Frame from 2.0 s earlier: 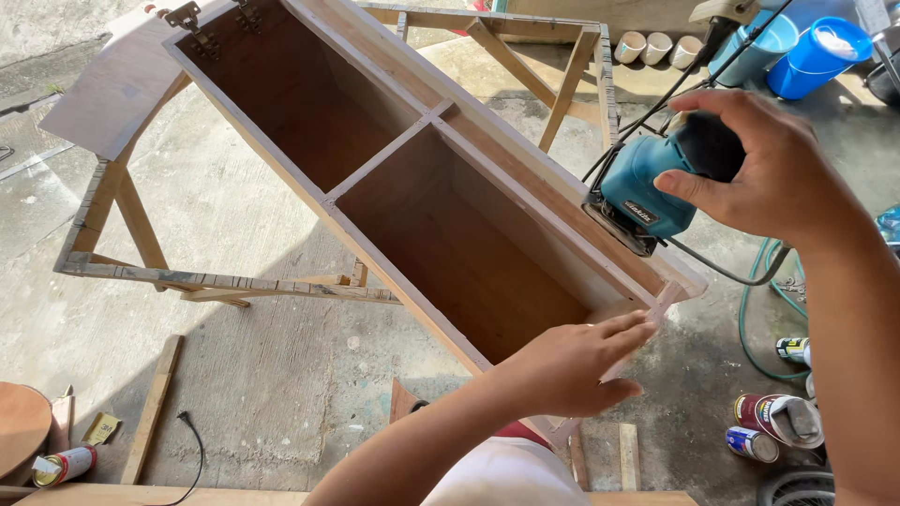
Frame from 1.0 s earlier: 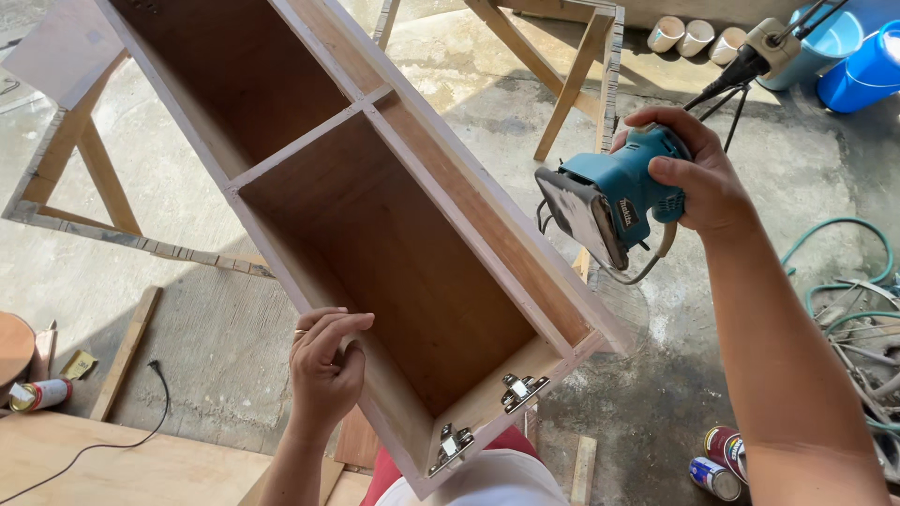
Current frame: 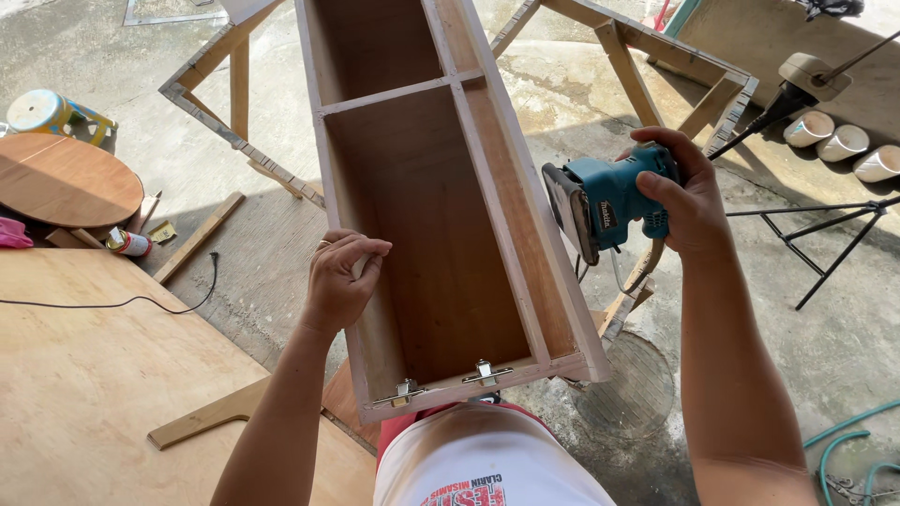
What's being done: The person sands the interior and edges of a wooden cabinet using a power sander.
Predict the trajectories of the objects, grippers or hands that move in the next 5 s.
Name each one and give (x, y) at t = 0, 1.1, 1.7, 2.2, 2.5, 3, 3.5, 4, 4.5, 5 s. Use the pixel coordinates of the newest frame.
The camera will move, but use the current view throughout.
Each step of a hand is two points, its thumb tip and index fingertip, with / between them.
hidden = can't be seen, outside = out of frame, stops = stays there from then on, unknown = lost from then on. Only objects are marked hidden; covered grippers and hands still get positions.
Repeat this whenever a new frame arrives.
teal Makita power sander: (609, 197) (490, 121) (457, 26) outside outside outside outside outside outside outside
left hand: (377, 260)/(389, 249) (330, 276)/(335, 284) (325, 290)/(357, 285) (378, 278)/(392, 286) (346, 211)/(365, 221) (339, 70)/(329, 75) (343, 82)/(343, 92) (344, 91)/(345, 95) (345, 78)/(343, 90) (342, 69)/(330, 74)
right hand: (645, 171)/(638, 131) (494, 116)/(508, 58) (458, 20)/outside outside outside outside outside outside outside outside

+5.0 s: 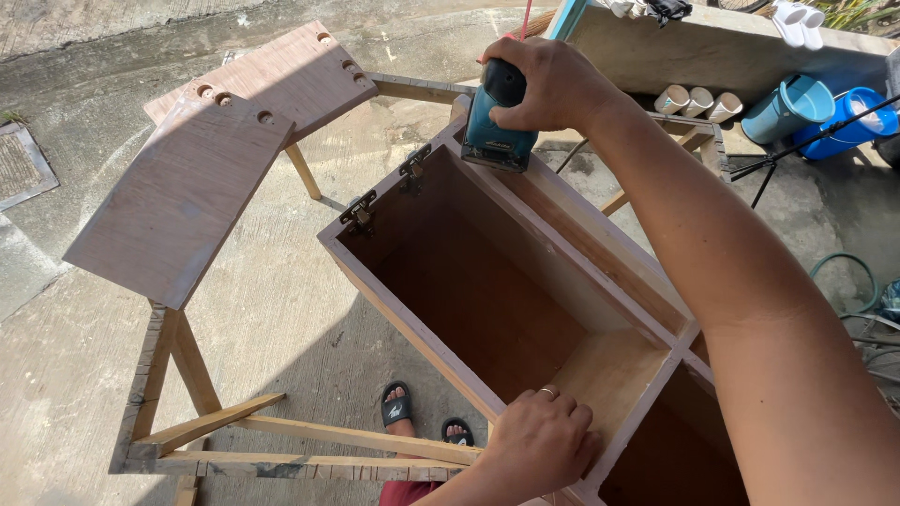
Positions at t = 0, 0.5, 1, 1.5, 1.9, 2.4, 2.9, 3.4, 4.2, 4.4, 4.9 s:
teal Makita power sander: (499, 119) (649, 252) (802, 380) (719, 298) (869, 422) (864, 368) (866, 372) (852, 357) (777, 286) (769, 295) (884, 392)
left hand: (594, 428)/(568, 434) (595, 432)/(576, 430) (597, 431)/(581, 429) (599, 434)/(593, 420) (596, 432)/(588, 409) (596, 430)/(591, 414) (595, 431)/(591, 417) (591, 432)/(587, 414) (583, 432)/(577, 411) (582, 429)/(581, 416) (584, 430)/(588, 413)
right hand: (491, 114)/(483, 59) (648, 265)/(647, 206) (811, 400)/(806, 339) (713, 307)/(719, 247) (872, 447)/(872, 381) (899, 357)/(849, 312) outside/(846, 316) (889, 347)/(831, 305) (795, 262)/(753, 233) (794, 275)/(738, 258) outside/(836, 346)

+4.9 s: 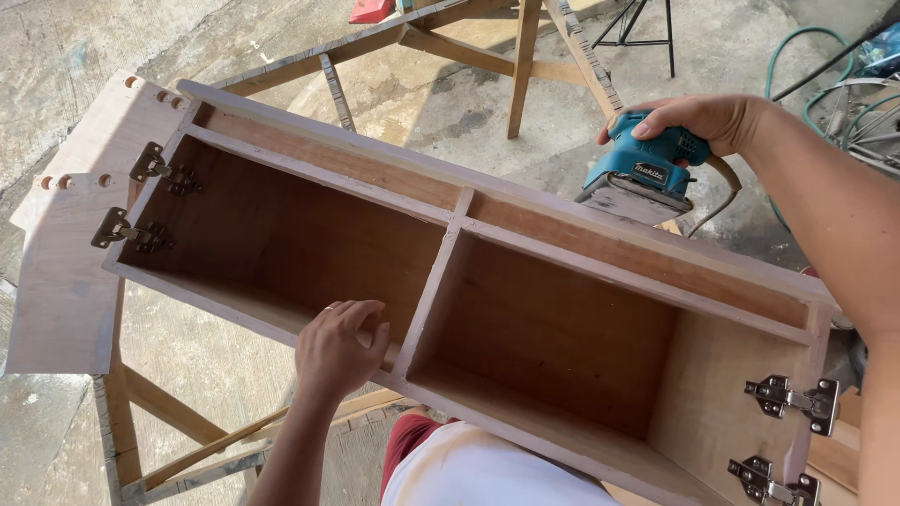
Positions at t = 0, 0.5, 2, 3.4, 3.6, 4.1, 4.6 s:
teal Makita power sander: (643, 166) (686, 177) (893, 239) (491, 125) (452, 114) (379, 91) (329, 80)
left hand: (381, 326)/(382, 311) (381, 327)/(383, 314) (371, 322)/(374, 314) (351, 326)/(343, 345) (346, 323)/(344, 335) (351, 322)/(349, 324) (347, 322)/(341, 331)
right hand: (638, 136)/(601, 142) (683, 150)/(639, 154) (871, 215)/(824, 208) (476, 95)/(463, 108) (437, 84)/(425, 95) (359, 61)/(354, 73) (311, 46)/(310, 58)

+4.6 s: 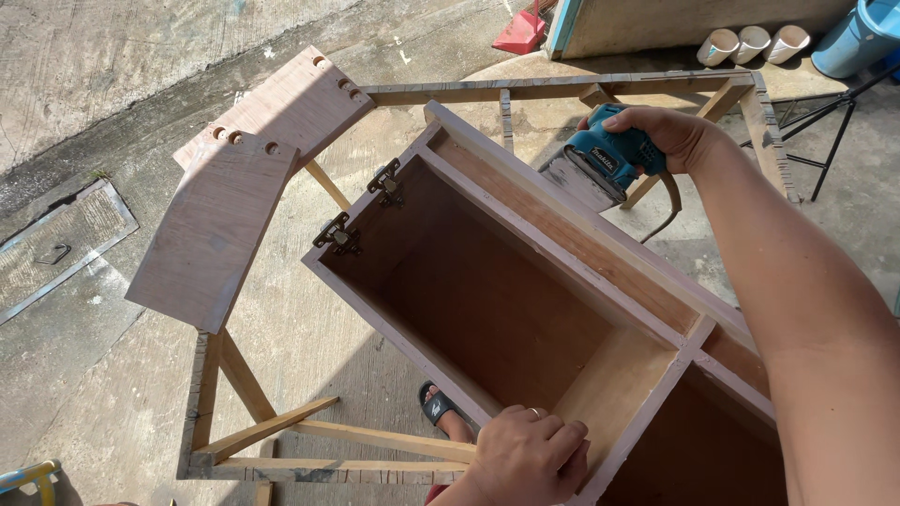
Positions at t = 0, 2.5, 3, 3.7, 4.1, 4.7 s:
teal Makita power sander: (602, 157) (439, 77) (545, 174) (434, 90) (554, 137) (716, 224)
left hand: (578, 436)/(569, 443) (549, 455)/(561, 454) (575, 429)/(552, 449) (570, 430)/(543, 446) (579, 436)/(554, 443) (585, 436)/(574, 458)
right hand: (611, 125)/(583, 127) (425, 46)/(437, 13) (533, 165)/(543, 103) (418, 66)/(425, 6) (548, 108)/(550, 73) (728, 201)/(698, 177)

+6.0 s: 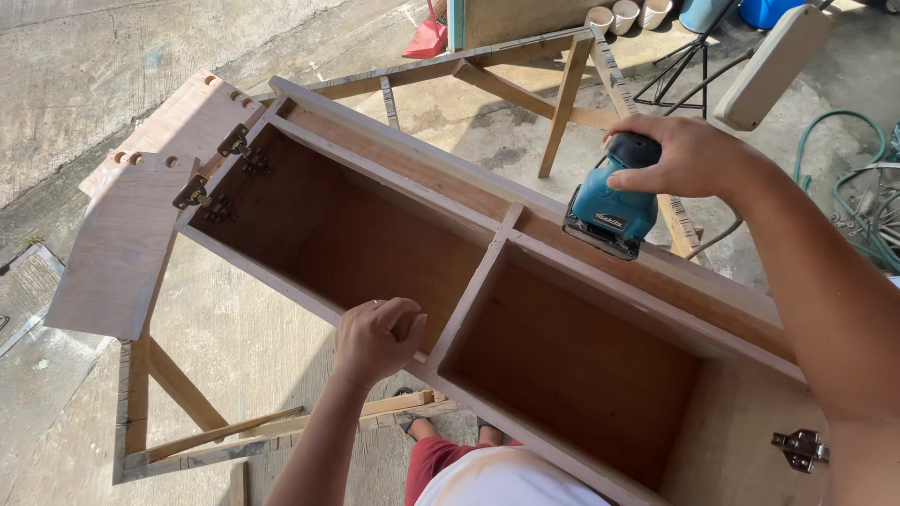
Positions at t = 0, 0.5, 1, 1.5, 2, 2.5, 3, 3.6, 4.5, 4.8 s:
teal Makita power sander: (615, 201) (551, 150) (783, 265) outside (872, 319) (705, 269) (589, 226) (495, 188) (394, 145) (390, 147)
left hand: (418, 318)/(413, 317) (412, 319)/(412, 321) (419, 317)/(418, 322) (416, 312)/(414, 314) (415, 311)/(413, 313) (418, 312)/(418, 320) (411, 324)/(407, 324) (402, 324)/(390, 329) (303, 263)/(297, 262) (292, 262)/(285, 265)
right hand: (602, 178)/(595, 131) (545, 128)/(535, 120) (793, 247)/(765, 204) outside (868, 348)/(899, 296) (680, 291)/(679, 266) (577, 255)/(591, 220) (489, 215)/(490, 175) (396, 181)/(378, 138) (391, 179)/(375, 149)

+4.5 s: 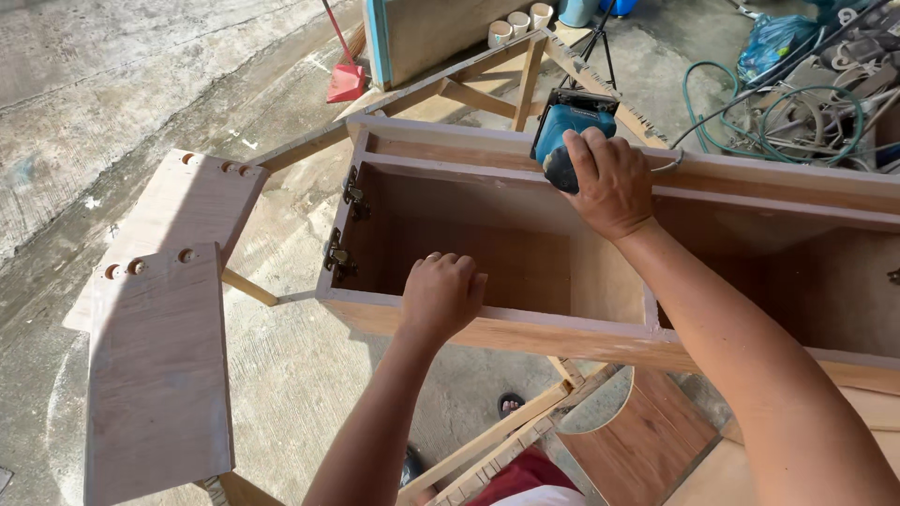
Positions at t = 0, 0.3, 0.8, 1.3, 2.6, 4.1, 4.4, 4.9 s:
teal Makita power sander: (571, 134) (567, 136) (555, 139) (554, 139) (553, 139) (564, 142) (569, 144) (552, 147)
left hand: (485, 283)/(473, 286) (480, 284)/(462, 292) (478, 288)/(459, 298) (476, 290)/(458, 296) (477, 291)/(461, 295) (476, 295)/(457, 301) (476, 294)/(457, 299) (481, 291)/(455, 307)
right hand: (560, 171)/(568, 128) (558, 170)/(563, 140) (548, 169)/(554, 146) (548, 168)/(554, 147) (553, 169)/(554, 148) (554, 171)/(564, 150) (556, 173)/(563, 150) (541, 174)/(544, 149)

